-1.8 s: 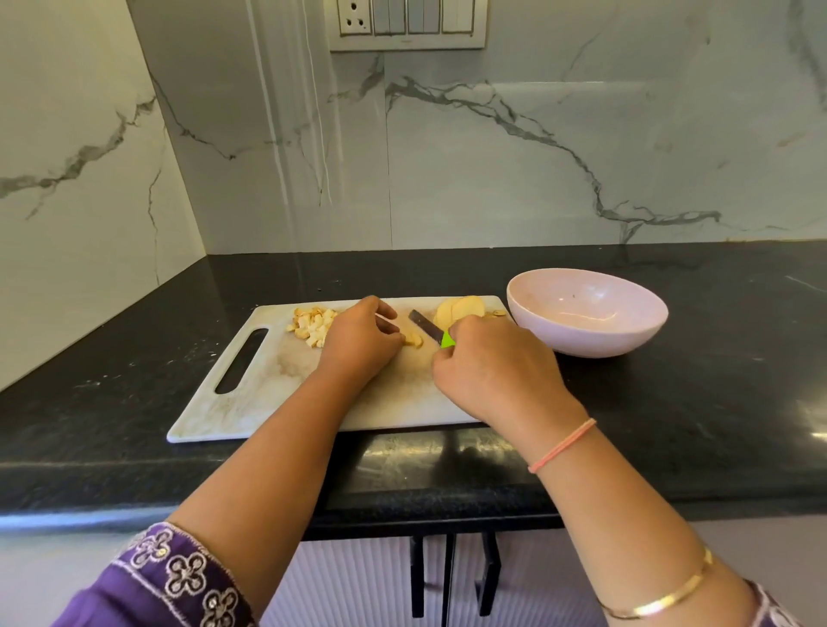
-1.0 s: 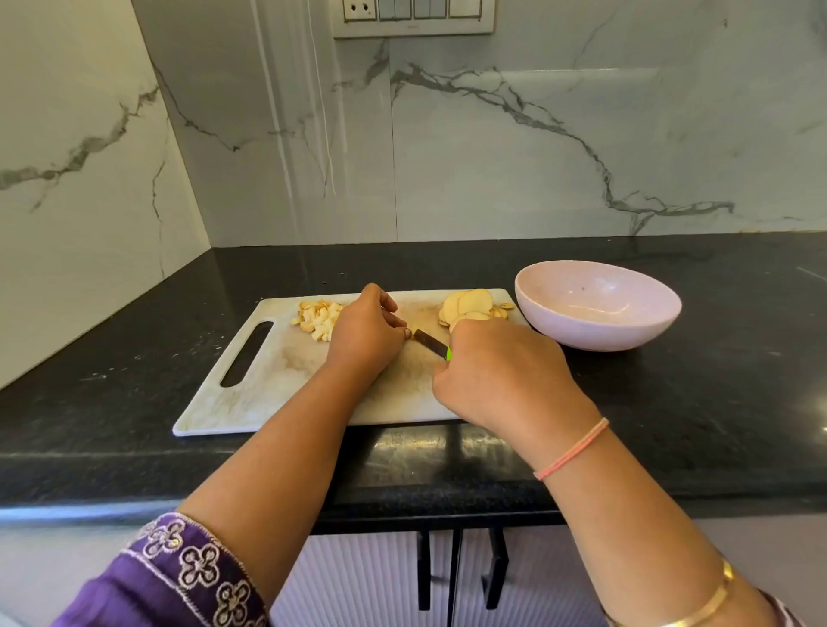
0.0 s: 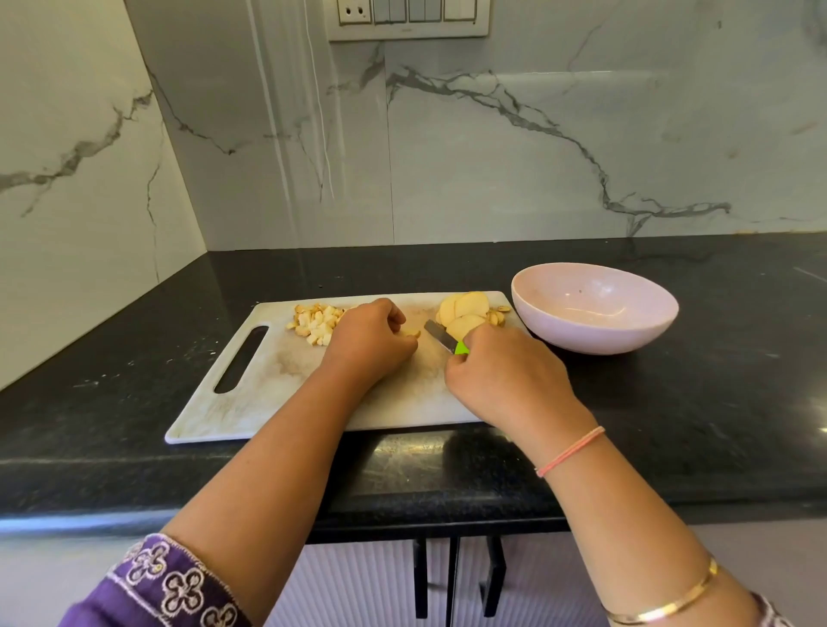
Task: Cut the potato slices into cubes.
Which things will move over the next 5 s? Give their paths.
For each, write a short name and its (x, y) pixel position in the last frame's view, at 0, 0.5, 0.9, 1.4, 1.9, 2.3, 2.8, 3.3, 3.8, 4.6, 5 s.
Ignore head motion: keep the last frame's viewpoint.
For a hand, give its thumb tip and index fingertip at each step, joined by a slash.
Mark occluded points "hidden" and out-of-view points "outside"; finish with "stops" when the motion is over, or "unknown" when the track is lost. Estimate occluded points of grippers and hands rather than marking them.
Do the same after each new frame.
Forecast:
green-handled knife: (452, 343) (434, 335) (431, 348) (432, 344) (419, 346) (438, 361) (457, 324) (461, 323) (468, 318) (485, 307) (486, 306)
small cut potato piece: (410, 332) (407, 331) (403, 329) (406, 336) (399, 331) (406, 338) (408, 335) (388, 328) (368, 321) hidden hidden
thick round potato slice stack: (467, 326) (467, 326) (467, 326) (467, 326) (467, 326) (467, 326) (467, 326) (467, 326) (467, 326) (486, 335) (480, 330)
left hand: (412, 330)/(402, 315) (404, 331)/(402, 320) (403, 327)/(402, 319) (401, 337)/(397, 317) (400, 331)/(394, 314) (393, 331)/(390, 314) (390, 313)/(393, 312) (384, 320)/(390, 328) (338, 308)/(354, 304) (472, 339)/(455, 316) (479, 336)/(461, 309)
right hand: (453, 341)/(461, 362) (436, 338)/(452, 353) (427, 352)/(444, 363) (434, 345)/(451, 363) (420, 350)/(426, 354) (441, 358)/(448, 368) (469, 333)/(460, 348) (474, 335)/(460, 344) (483, 328)/(470, 329) (495, 318)/(479, 335) (497, 318)/(479, 332)

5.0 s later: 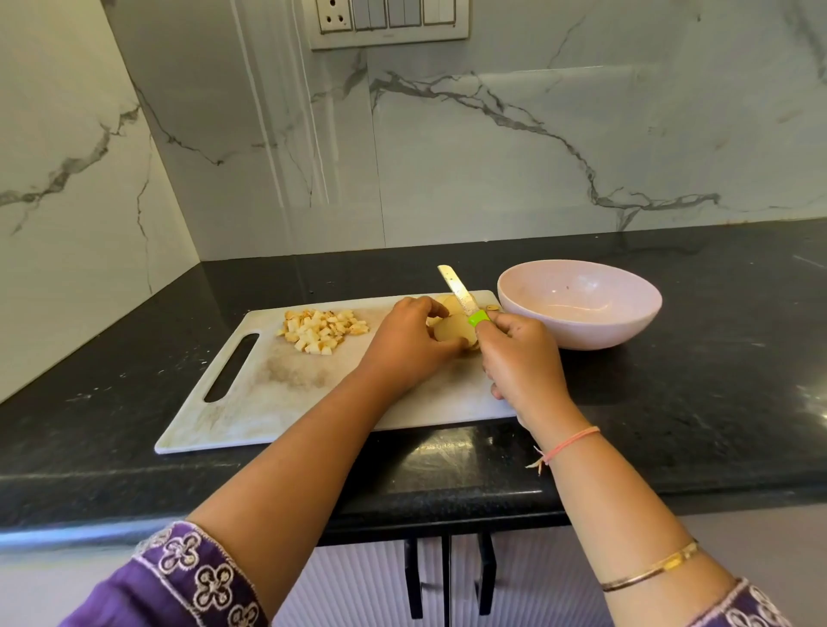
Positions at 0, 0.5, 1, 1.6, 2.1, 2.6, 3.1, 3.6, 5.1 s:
green-handled knife: (470, 306) (471, 307) (443, 335) (420, 333) (432, 376) (412, 334) (417, 352) (432, 332) (409, 341)
thick round potato slice stack: (454, 331) (432, 318) (397, 342) (392, 341) (387, 349) (389, 340) (389, 338) (398, 343) (391, 348)
left hand: (466, 336)/(448, 309) (447, 326)/(425, 298) (408, 345)/(397, 307) (406, 346)/(397, 312) (400, 350)/(390, 317) (400, 346)/(392, 310) (397, 344)/(390, 311) (405, 345)/(396, 314) (387, 344)/(378, 315)
right hand: (481, 318)/(464, 332) (481, 320)/(469, 340) (450, 337)/(451, 356) (424, 333)/(438, 346) (432, 375)/(458, 390) (417, 340)/(428, 350) (418, 360)/(437, 372) (442, 340)/(458, 360) (413, 351)/(425, 363)

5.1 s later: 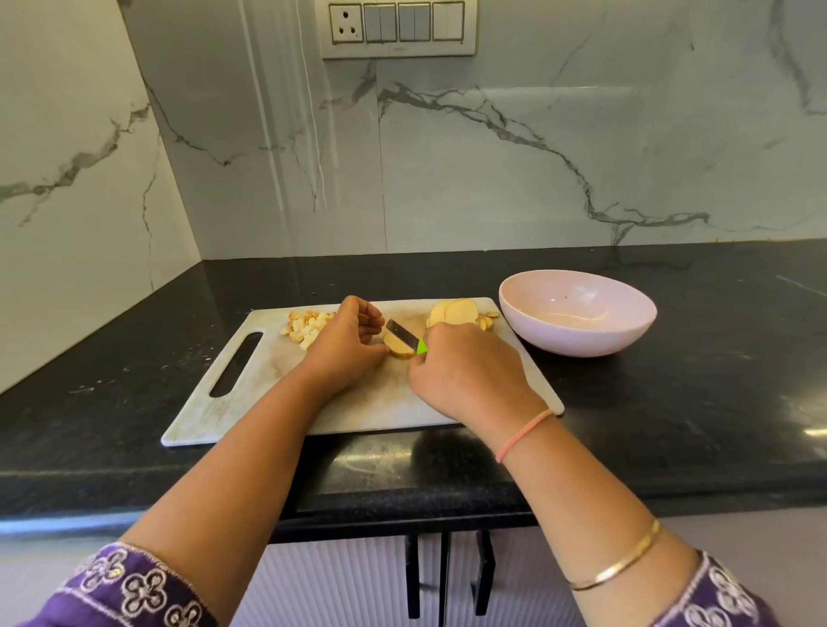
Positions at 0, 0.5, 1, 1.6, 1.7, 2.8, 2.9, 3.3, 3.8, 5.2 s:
green-handled knife: (412, 340) (399, 335) (400, 342) (449, 347) (444, 345) (426, 341) (428, 339) (427, 339) (431, 341) (409, 327)
left hand: (388, 344)/(380, 315) (388, 340)/(375, 317) (385, 337)/(371, 319) (394, 341)/(393, 316) (395, 344)/(396, 315) (399, 341)/(389, 308) (401, 341)/(389, 312) (404, 339)/(390, 313) (393, 348)/(386, 322) (400, 340)/(391, 319)
right hand: (416, 349)/(427, 362) (403, 338)/(410, 342) (401, 351)/(413, 356) (453, 353)/(470, 375) (449, 351)/(465, 374) (426, 345)/(439, 365) (434, 343)/(446, 365) (429, 344)/(446, 365) (434, 344)/(449, 369) (418, 325)/(418, 320)

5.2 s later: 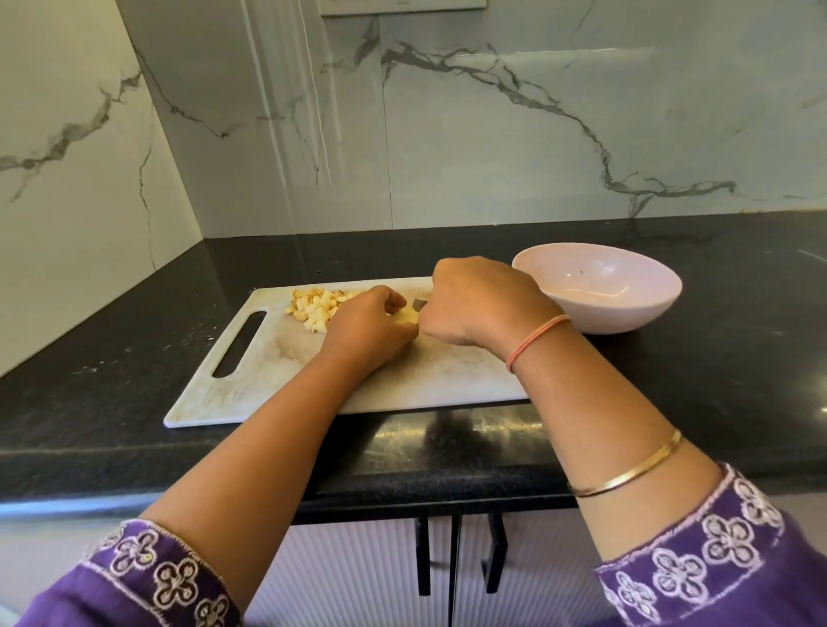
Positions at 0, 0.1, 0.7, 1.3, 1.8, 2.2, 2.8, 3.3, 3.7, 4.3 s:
green-handled knife: (421, 305) (423, 310) (433, 307) (425, 332) (420, 310) (422, 320) (435, 308) (407, 319) (409, 323) (424, 351)
left hand: (412, 320)/(401, 297) (411, 321)/(401, 297) (415, 320)/(402, 298) (411, 318)/(400, 297) (410, 321)/(395, 297) (411, 320)/(387, 289) (401, 323)/(380, 289) (402, 321)/(380, 283) (402, 320)/(380, 282) (394, 324)/(374, 284)
right hand: (431, 303)/(431, 298) (435, 310)/(437, 306) (443, 316)/(457, 327) (427, 340)/(446, 357) (429, 315)/(445, 326) (422, 321)/(437, 322) (442, 313)/(456, 327) (409, 333)/(415, 339) (413, 335)/(418, 344) (428, 347)/(454, 366)

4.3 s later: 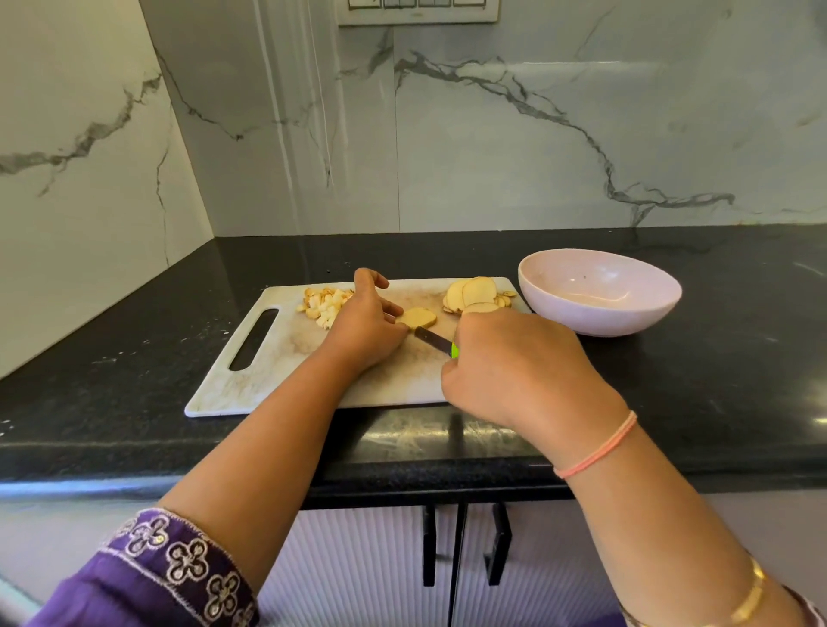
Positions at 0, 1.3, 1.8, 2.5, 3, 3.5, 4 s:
green-handled knife: (443, 344) (435, 347) (453, 319) (458, 318) (467, 289) (472, 292) (479, 289)
left hand: (407, 320)/(389, 281) (391, 313)/(383, 276) (425, 312)/(398, 273) (399, 304)/(381, 275) (411, 313)/(416, 304) (439, 304)/(428, 287) (379, 288)/(386, 285)
right hand: (446, 341)/(472, 358) (435, 355)/(451, 372) (465, 328)/(487, 350) (469, 326)/(490, 350) (483, 303)/(470, 315) stops

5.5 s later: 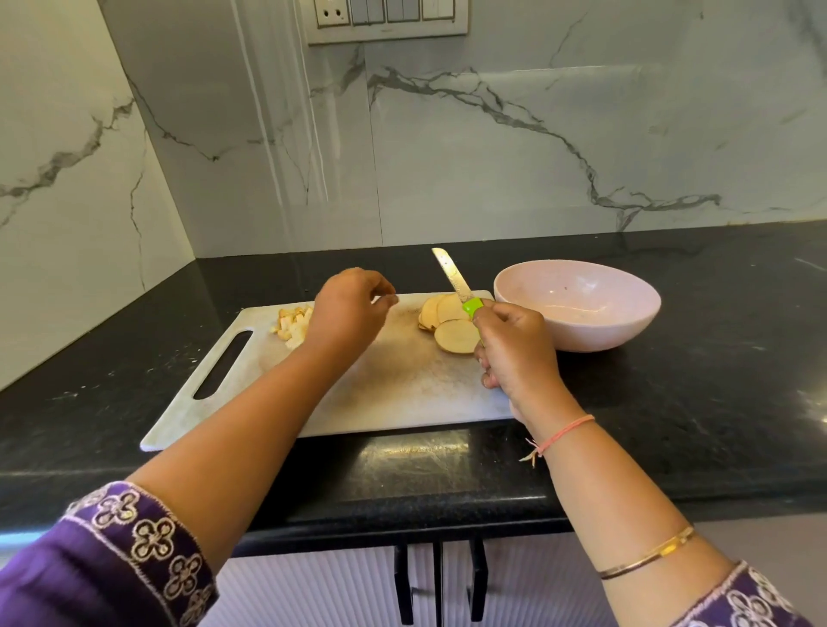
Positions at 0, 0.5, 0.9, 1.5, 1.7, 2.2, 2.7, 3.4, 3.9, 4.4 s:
green-handled knife: (465, 293) (470, 291) (475, 288) (471, 291) (471, 292) (427, 321) (409, 326) (430, 358) (400, 332) (401, 360)
thin round potato slice: (451, 309) (456, 301) (451, 300) (444, 293) (421, 294) (390, 334) (395, 332) (394, 336) (392, 339) (387, 336)
left hand: (391, 290)/(387, 284) (460, 304)/(457, 271) (455, 293)/(448, 269) (436, 281)/(430, 273) (411, 279)/(407, 269) (384, 323)/(380, 296) (394, 332)/(388, 317) (392, 340)/(387, 349) (379, 342)/(381, 354) (379, 334)/(379, 342)
right hand: (477, 307)/(459, 304) (478, 304)/(469, 328) (485, 306)/(479, 321) (479, 307)/(458, 313) (482, 305)/(471, 287) (434, 332)/(433, 350) (411, 329)/(418, 331) (438, 353)/(454, 359) (402, 338)/(410, 341) (406, 363)/(426, 384)

